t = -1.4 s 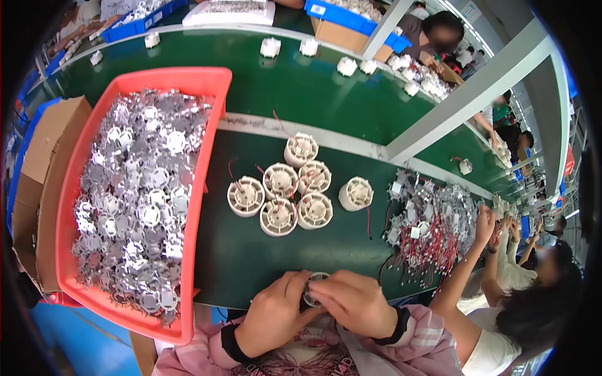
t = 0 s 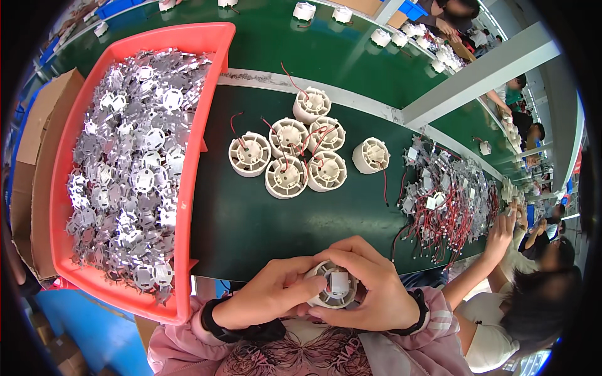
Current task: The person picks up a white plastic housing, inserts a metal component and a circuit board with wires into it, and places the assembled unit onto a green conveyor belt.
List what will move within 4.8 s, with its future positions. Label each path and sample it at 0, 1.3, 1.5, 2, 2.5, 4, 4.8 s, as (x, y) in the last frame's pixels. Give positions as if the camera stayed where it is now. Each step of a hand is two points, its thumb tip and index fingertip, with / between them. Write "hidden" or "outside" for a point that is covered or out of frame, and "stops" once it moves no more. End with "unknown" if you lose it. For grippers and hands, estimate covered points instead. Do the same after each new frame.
white round plastic housing: (332, 285) (369, 57) (371, 82) (389, 82) (422, 83) stops
white round plastic housing: hidden (339, 8) (339, 8) (318, 43) (353, 59) (330, 273) (336, 226)
small circuit board with red wires: (339, 283) (370, 54) (370, 79) (389, 79) (423, 79) stops
left hand: (323, 274)/(333, 271) (275, 251)/(270, 223) (276, 237)/(283, 230) (272, 239)/(279, 233) (271, 238)/(275, 227) (300, 249)/(290, 261) (266, 243)/(263, 244)
right hand: (315, 308)/(320, 257) (368, 66)/(376, 46) (365, 85)/(377, 75) (326, 60)/(312, 38) (351, 94)/(326, 60) (311, 294)/(318, 245) (386, 48)/(390, 38)

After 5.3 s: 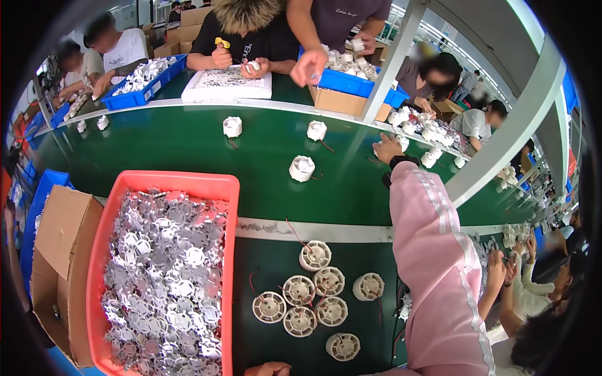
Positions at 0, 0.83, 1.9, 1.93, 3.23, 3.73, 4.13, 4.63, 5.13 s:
white round plastic housing: (342, 347) (342, 347) (342, 347) (342, 347) (342, 347) (342, 347) (343, 364) (341, 369) (341, 369)
white round plastic housing: (400, 143) hidden (394, 341) (392, 333) (352, 301) stops
white round plastic housing: (301, 168) (295, 170) outside outside (284, 326) stops
small circuit board with red wires: hidden hidden hidden hidden hidden hidden (445, 275) outside outside
left hand: (285, 369)/(286, 367) (283, 362)/(285, 359) (294, 369)/(279, 348) (294, 368)/(279, 345) (328, 375)/(334, 354) outside/(342, 348) outside/(342, 354) outside outside
right hand: (373, 147)/(380, 136) (296, 186)/(301, 156) (367, 359)/(392, 317) (365, 349)/(389, 311) (407, 339)/(408, 333) (447, 283)/(451, 268) (445, 281)/(444, 266) (407, 375)/(409, 368) outside

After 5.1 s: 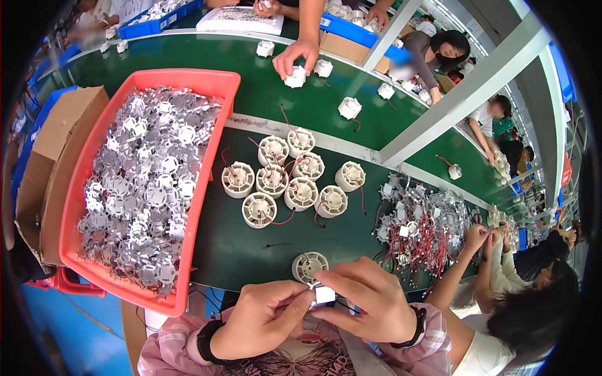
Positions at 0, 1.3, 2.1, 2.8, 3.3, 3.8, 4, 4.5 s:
white round plastic housing: (309, 268) (311, 276) (308, 278) (310, 279) (312, 281) (313, 282) (309, 275) (340, 298)
small circuit board with red wires: (324, 294) (320, 282) (320, 284) (320, 287) (316, 289) (319, 293) (317, 281) (360, 299)
left hand: (306, 299)/(312, 302) (302, 303)/(308, 260) (291, 301)/(295, 275) (305, 306)/(307, 266) (305, 307)/(307, 267) (302, 308)/(309, 270) (303, 297)/(302, 271) (290, 319)/(271, 323)

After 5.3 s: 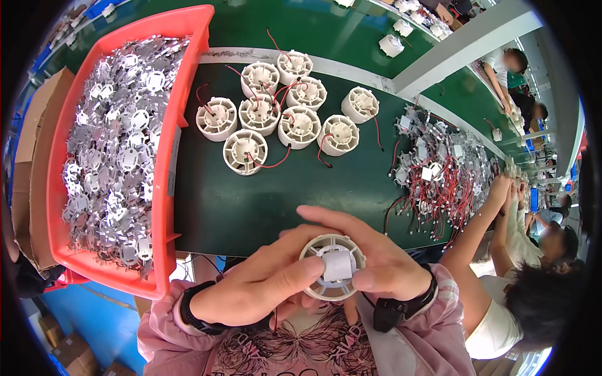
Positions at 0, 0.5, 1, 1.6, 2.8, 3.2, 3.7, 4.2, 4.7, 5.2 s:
white round plastic housing: (332, 267) (327, 271) (327, 277) (301, 246) (370, 39) (405, 52) stops
white round plastic housing: hidden hidden hidden hidden (309, 33) (315, 40) (281, 251) (321, 260) (324, 260) (314, 215)
small circuit board with red wires: (336, 265) (332, 270) (332, 276) (311, 244) hidden (403, 49) (403, 49) (403, 49) (403, 49) hidden
left hand: (314, 253)/(336, 240) (311, 261)/(331, 242) (309, 271)/(328, 251) (305, 247)/(304, 216) (257, 219)/(262, 207) (259, 215)/(263, 205) (275, 275)/(268, 222) (291, 273)/(284, 282) (288, 254)/(281, 273) (271, 221)/(271, 210)
right hand: (350, 281)/(311, 202) (348, 277)/(290, 214) (345, 289)/(291, 221) (326, 269)/(297, 200) (361, 51)/(370, 34) (312, 42)/(307, 23) (319, 291)/(268, 274) (318, 306)/(315, 248) (305, 297)/(315, 237) (341, 210)/(350, 171)

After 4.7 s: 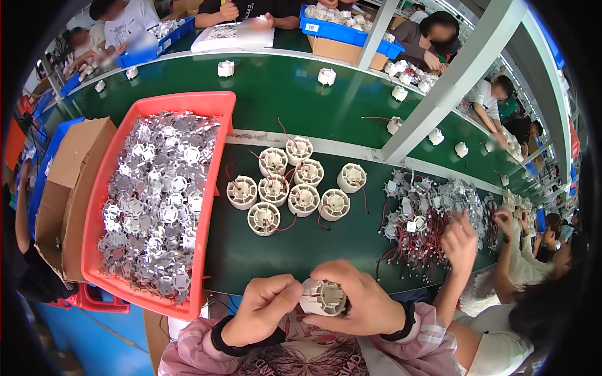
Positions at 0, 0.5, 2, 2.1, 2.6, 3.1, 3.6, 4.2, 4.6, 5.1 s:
white round plastic housing: (323, 296) (317, 266) (317, 266) (317, 266) (317, 266) (317, 266) (318, 273) (321, 277) stops
small circuit board with red wires: hidden hidden (334, 300) (325, 297) (321, 293) (329, 281) (324, 274) (326, 278) (328, 279) (325, 284)
left hand: (295, 290)/(290, 306) (284, 270)/(284, 261) (323, 312)/(331, 296) (317, 310)/(323, 304) (310, 293)/(306, 305) (295, 290)/(300, 279) (315, 295)/(313, 255) (320, 297)/(317, 258) stops
right hand: (308, 324)/(314, 277) (338, 261)/(343, 230) (338, 316)/(331, 291) (331, 312)/(323, 284) (320, 309)/(320, 280) (330, 294)/(325, 267) (326, 287)/(321, 261) (328, 292)/(321, 267) (336, 284)/(329, 260) (328, 282)/(322, 260)

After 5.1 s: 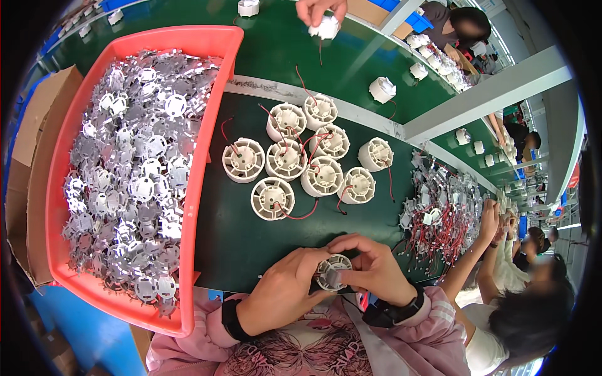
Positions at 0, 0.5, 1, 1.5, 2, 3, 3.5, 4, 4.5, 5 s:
white round plastic housing: (333, 273) (334, 274) (353, 292) (349, 300) (349, 299) (353, 313) (367, 316) (383, 313) (395, 318) (392, 315)
small circuit board with red wires: (335, 277) (338, 281) (357, 294) (354, 298) (356, 299) (375, 310) (388, 316) (405, 311) (416, 313) (417, 311)
left hand: (330, 292)/(328, 252) (328, 292)/(328, 259) (306, 300)/(322, 286) (339, 292)/(343, 276) (339, 296)/(342, 281) (344, 311)/(336, 288) (327, 317)/(294, 330) (317, 311)/(284, 335) (332, 328)/(325, 315) (348, 331)/(326, 328)
right hand: (338, 274)/(332, 249) (336, 278)/(330, 250) (341, 317)/(346, 263) (338, 332)/(341, 269) (376, 305)/(322, 259) (339, 334)/(345, 282) (349, 338)/(360, 291) (361, 332)/(371, 286) (379, 341)/(381, 295) (380, 338)/(378, 296)

